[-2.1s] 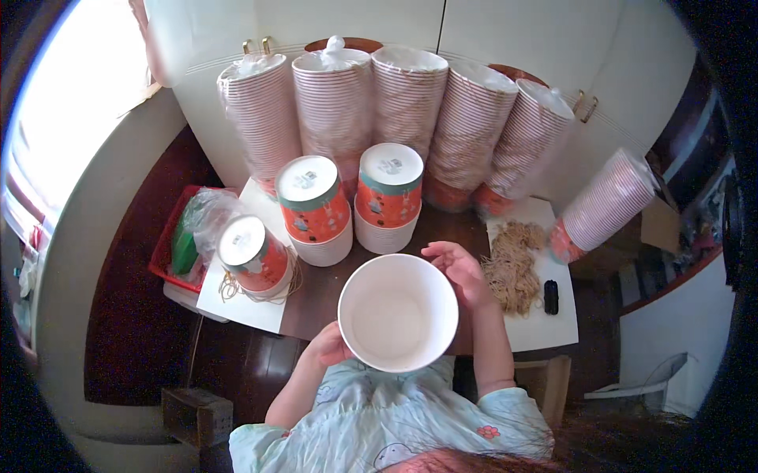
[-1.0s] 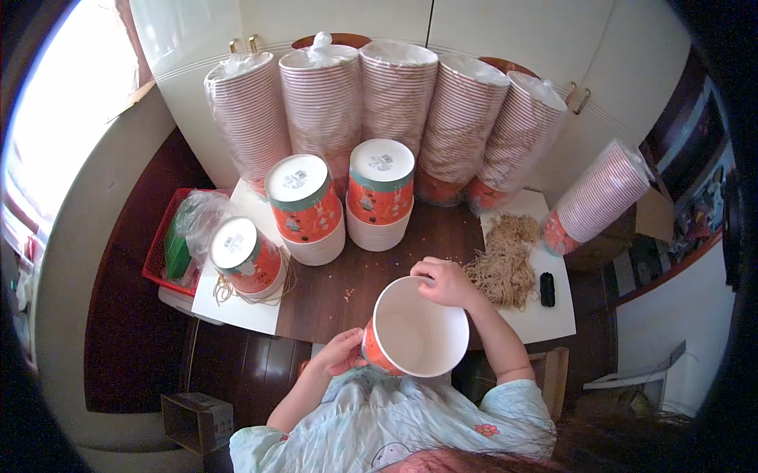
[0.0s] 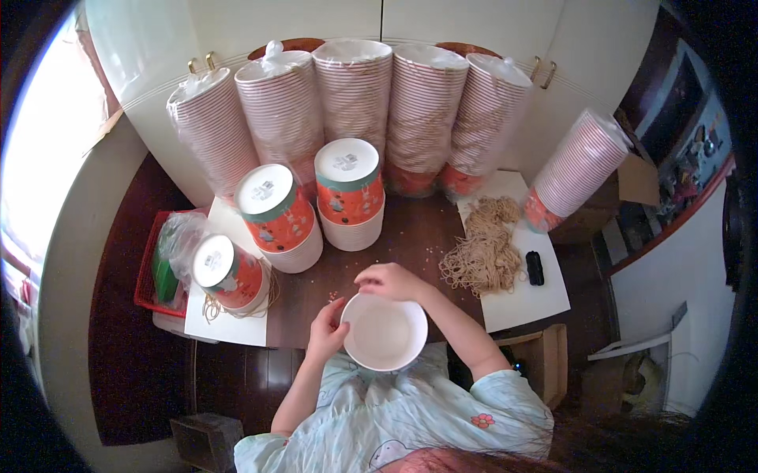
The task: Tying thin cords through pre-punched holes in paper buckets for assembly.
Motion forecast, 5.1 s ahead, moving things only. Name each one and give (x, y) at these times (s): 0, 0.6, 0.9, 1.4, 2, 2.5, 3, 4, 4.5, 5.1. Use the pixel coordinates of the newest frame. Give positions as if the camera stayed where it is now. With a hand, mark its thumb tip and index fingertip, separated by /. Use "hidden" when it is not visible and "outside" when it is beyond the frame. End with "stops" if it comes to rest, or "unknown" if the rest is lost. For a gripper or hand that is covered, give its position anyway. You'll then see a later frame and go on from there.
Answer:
orange paper bucket with white interior: (383, 331) (385, 310) stops
thin tan cord: hidden hidden hidden (423, 240) (410, 273) (404, 286) (405, 288) (356, 303) stops
left hand: (347, 320)/(341, 301) (359, 328)/(343, 306) (359, 330)/(344, 309) (349, 315)/(338, 298) (353, 306)/(349, 287) (347, 306)/(355, 311) (354, 311)/(357, 316) (346, 311)/(349, 304) stops
right hand: (366, 285)/(363, 281) (465, 237)/(466, 237) (460, 233)/(462, 235) (411, 234)/(411, 230) (363, 293)/(363, 285) (364, 310)/(364, 303) (361, 315)/(361, 308) (357, 305)/(359, 303) stops

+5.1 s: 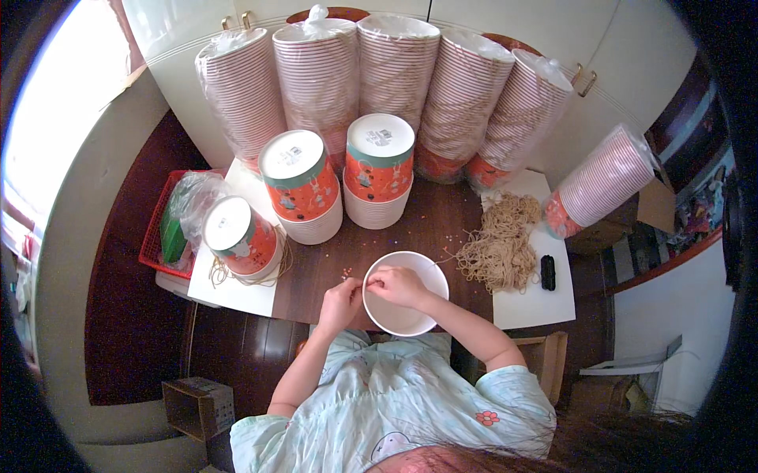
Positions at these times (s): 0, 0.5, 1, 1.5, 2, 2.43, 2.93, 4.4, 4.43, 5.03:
thin tan cord: (367, 284) (365, 285) (366, 284) (359, 285) (373, 271) (373, 266) (363, 286) (362, 272) stops
left hand: (360, 290)/(360, 285) (357, 286)/(358, 285) (360, 287)/(360, 284) (324, 257)/(325, 265) (370, 272)/(374, 273) (369, 270)/(371, 275) (359, 272)/(357, 273) (358, 286)/(357, 278) (356, 284)/(356, 277) (360, 276)/(363, 270)
right hand: (370, 286)/(372, 284) (373, 287)/(374, 282) (371, 287)/(373, 283) (392, 279)/(390, 270) (391, 261)/(380, 265) (377, 278)/(379, 272) (368, 310)/(372, 304) (368, 282)/(370, 277) stops

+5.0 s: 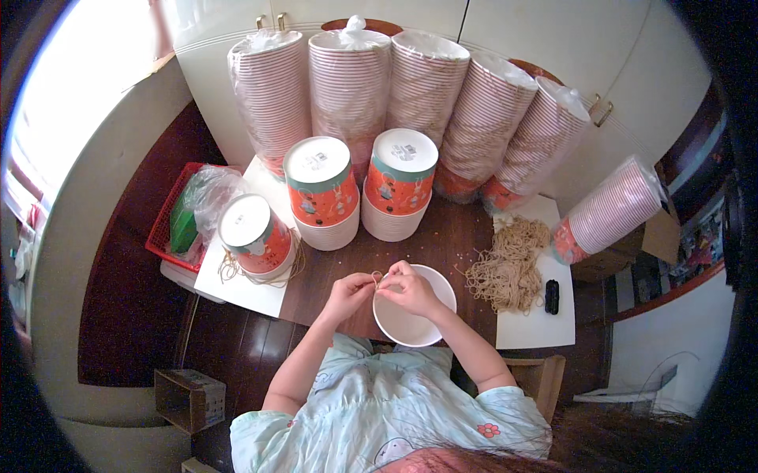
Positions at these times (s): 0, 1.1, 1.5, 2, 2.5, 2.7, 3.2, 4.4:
thin tan cord: (377, 279) (376, 286) (377, 288) (377, 287) (377, 288) (377, 288) (382, 293) (380, 298)
left hand: (372, 286)/(375, 280) (373, 292)/(372, 285) (374, 296)/(371, 290) (376, 295)/(373, 287) (376, 295)/(372, 285) (375, 295)/(371, 279) (367, 292)/(366, 280) (374, 303)/(374, 286)
right hand: (380, 294)/(382, 287) (382, 291)/(383, 287) (383, 291)/(383, 287) (381, 290)/(383, 288) (381, 290)/(383, 288) (381, 290)/(382, 289) (432, 283)/(436, 269) (387, 297)/(387, 295)

